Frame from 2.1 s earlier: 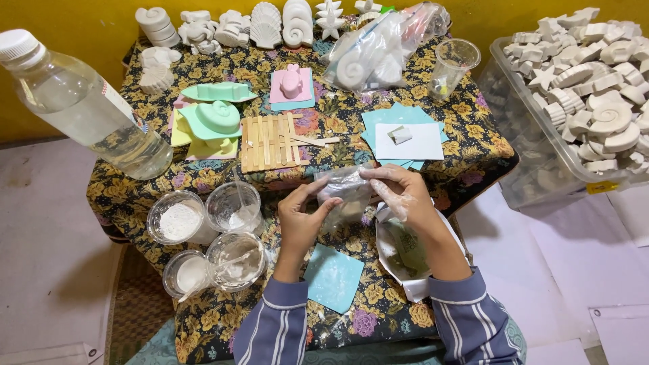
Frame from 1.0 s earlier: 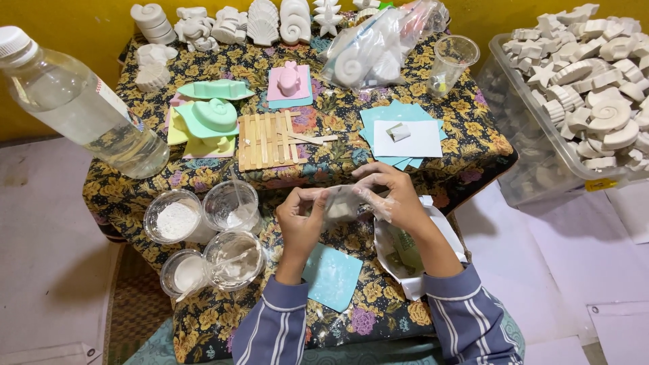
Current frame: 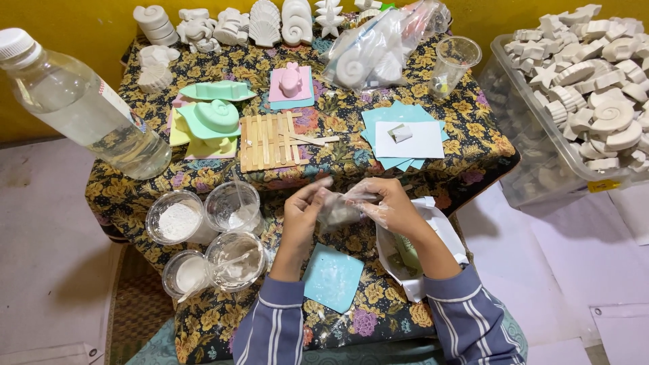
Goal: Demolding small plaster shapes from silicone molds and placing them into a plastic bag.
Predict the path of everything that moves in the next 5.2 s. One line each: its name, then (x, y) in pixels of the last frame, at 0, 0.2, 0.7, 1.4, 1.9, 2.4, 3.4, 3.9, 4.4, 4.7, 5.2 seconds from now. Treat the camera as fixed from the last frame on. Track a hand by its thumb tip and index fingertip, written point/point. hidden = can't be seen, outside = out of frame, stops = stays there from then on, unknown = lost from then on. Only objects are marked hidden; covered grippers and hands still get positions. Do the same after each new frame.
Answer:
clear zip bag with plaster shapes: (339, 210) (343, 212) (346, 205) (361, 22) (336, 30) (342, 49) stops
wooden popsicle-stick easel: (271, 142) (271, 142) (271, 142) (271, 142) (271, 142) (271, 142) (275, 136) (315, 126) (379, 165) (385, 129) (370, 133)
left hand: (326, 189)/(332, 189) (336, 191)/(337, 191) (355, 224)/(351, 205) (347, 198)/(352, 201) (357, 204)/(358, 206) (359, 204)/(359, 207) (355, 207)/(353, 214) (363, 234)/(356, 221) (379, 232)/(376, 220) (386, 236)/(373, 223) (374, 262)/(369, 247)
right hand: (348, 201)/(344, 198) (343, 207)/(340, 196) (351, 201)/(348, 200) outside outside (382, 31)/(377, 28) (320, 142)/(322, 131) (374, 115)/(370, 108) (432, 166)/(430, 165) (434, 152)/(435, 154) (439, 174)/(457, 153)

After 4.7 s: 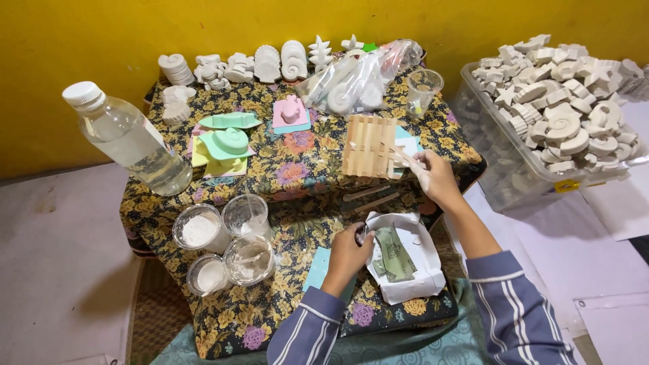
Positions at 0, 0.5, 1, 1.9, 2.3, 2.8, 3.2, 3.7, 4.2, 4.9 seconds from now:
wooden popsicle-stick easel: (369, 146) (356, 150) (356, 150) (356, 150) (356, 150) (356, 150) (356, 150) (356, 150) (356, 150) (354, 144)
dusty blue square sheet: (322, 272) (322, 272) (322, 272) (326, 272) (337, 258) (386, 247) (386, 253) (424, 209) (451, 142) (413, 137)
white paper sheet: (395, 151) (395, 151) (395, 151) (395, 151) (395, 151) (395, 151) (395, 151) (395, 151) (395, 151) (397, 136)
left hand: (373, 235)/(362, 226) (363, 258)/(359, 246) (367, 271)/(362, 257) (303, 274)/(302, 275) (310, 262)/(310, 261) (374, 263)/(374, 260) (373, 266)/(375, 258) (389, 224)/(387, 223) (402, 169)/(398, 158) (403, 148)/(397, 142)
right hand: (410, 163)/(412, 165) (411, 180)/(426, 162) (422, 247)/(429, 233) (338, 261)/(347, 258) (354, 244)/(353, 240) (396, 262)/(393, 235) (390, 288)/(390, 242) (442, 228)/(445, 214) (473, 155)/(477, 147) (419, 152)/(426, 140)

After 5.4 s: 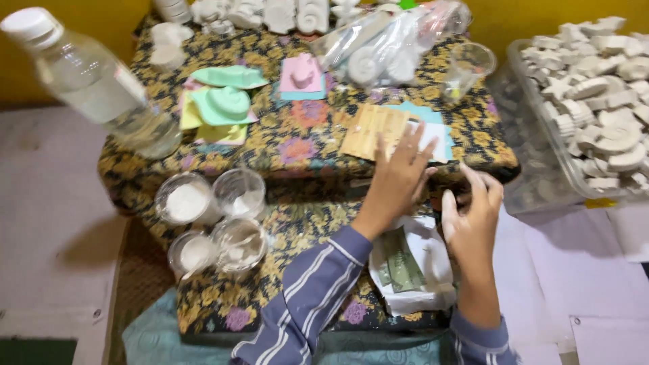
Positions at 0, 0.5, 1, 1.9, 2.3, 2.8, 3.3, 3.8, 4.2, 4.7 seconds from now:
clear plastic cup with dried plaster residue: (239, 244) (239, 244) (261, 257) (285, 244) (283, 245) (283, 243) (282, 238) (288, 239) stops
left hand: (433, 170)/(434, 139) (265, 315)/(266, 310) (257, 297)/(237, 260) (279, 267)/(278, 244) (279, 265)/(275, 240) (283, 266)/(275, 235) (287, 272)/(271, 233) (279, 267)/(274, 234) (283, 269)/(274, 234) (282, 268)/(279, 247)
right hand: (448, 193)/(462, 164) (283, 288)/(298, 247) (250, 282)/(260, 250) (279, 268)/(284, 227) (286, 270)/(285, 236) (285, 265)/(288, 236) (273, 267)/(282, 240) (294, 259)/(291, 241) (284, 261)/(281, 239) (286, 265)/(290, 243)

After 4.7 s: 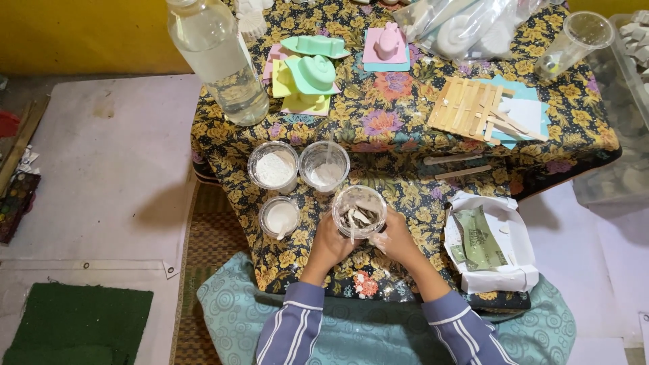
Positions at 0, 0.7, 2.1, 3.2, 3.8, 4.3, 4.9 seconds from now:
left hand: (359, 235)/(355, 215) (358, 233)/(351, 201) (363, 232)/(354, 202) (368, 238)/(352, 204) (369, 235)/(355, 204) (358, 238)/(345, 202) (361, 237)/(349, 205)
right hand: (357, 234)/(360, 213) (364, 229)/(363, 206) (363, 227)/(364, 213) (349, 232)/(353, 198) (360, 236)/(357, 203) (361, 234)/(366, 210) (359, 235)/(367, 204)

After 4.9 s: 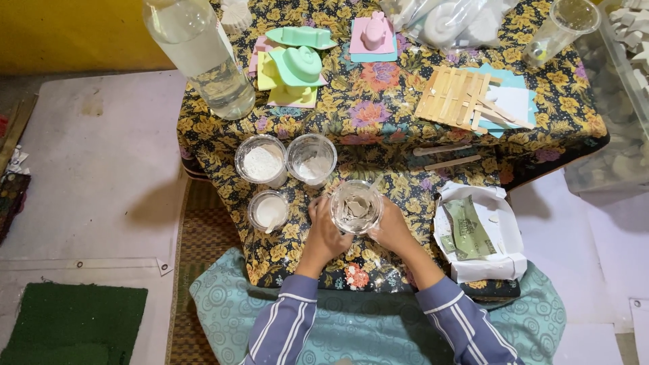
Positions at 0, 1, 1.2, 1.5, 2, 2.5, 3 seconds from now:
left hand: (351, 231)/(339, 198) (357, 229)/(341, 195) (341, 232)/(336, 198) (338, 234)/(334, 198) (366, 235)/(343, 191) (373, 214)/(332, 191) (373, 227)/(334, 200)
right hand: (348, 229)/(356, 198) (349, 225)/(352, 198) (352, 220)/(351, 204) (355, 214)/(351, 205) (375, 229)/(369, 193) (375, 212)/(375, 207) (379, 198)/(377, 199)

